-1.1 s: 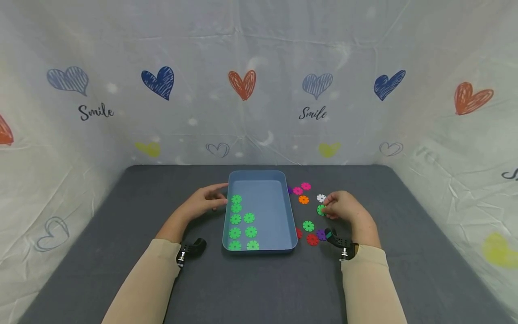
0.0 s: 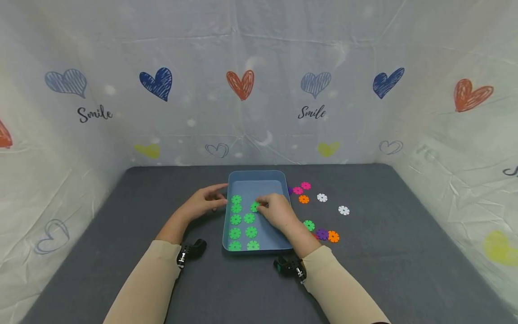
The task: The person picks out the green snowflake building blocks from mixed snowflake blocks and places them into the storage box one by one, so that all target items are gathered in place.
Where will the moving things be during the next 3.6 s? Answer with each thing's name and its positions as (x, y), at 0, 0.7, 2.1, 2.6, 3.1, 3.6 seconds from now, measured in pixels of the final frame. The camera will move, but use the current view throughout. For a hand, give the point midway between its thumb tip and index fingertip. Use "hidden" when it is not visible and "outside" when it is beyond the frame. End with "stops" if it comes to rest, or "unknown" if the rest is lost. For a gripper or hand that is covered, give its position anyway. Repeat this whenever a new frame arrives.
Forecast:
green snowflake block: (308, 226) (308, 226) (297, 213) (297, 192) (266, 185) (256, 199)
right hand: (254, 204) (268, 190) (297, 214) (294, 188) (263, 185) (251, 199)

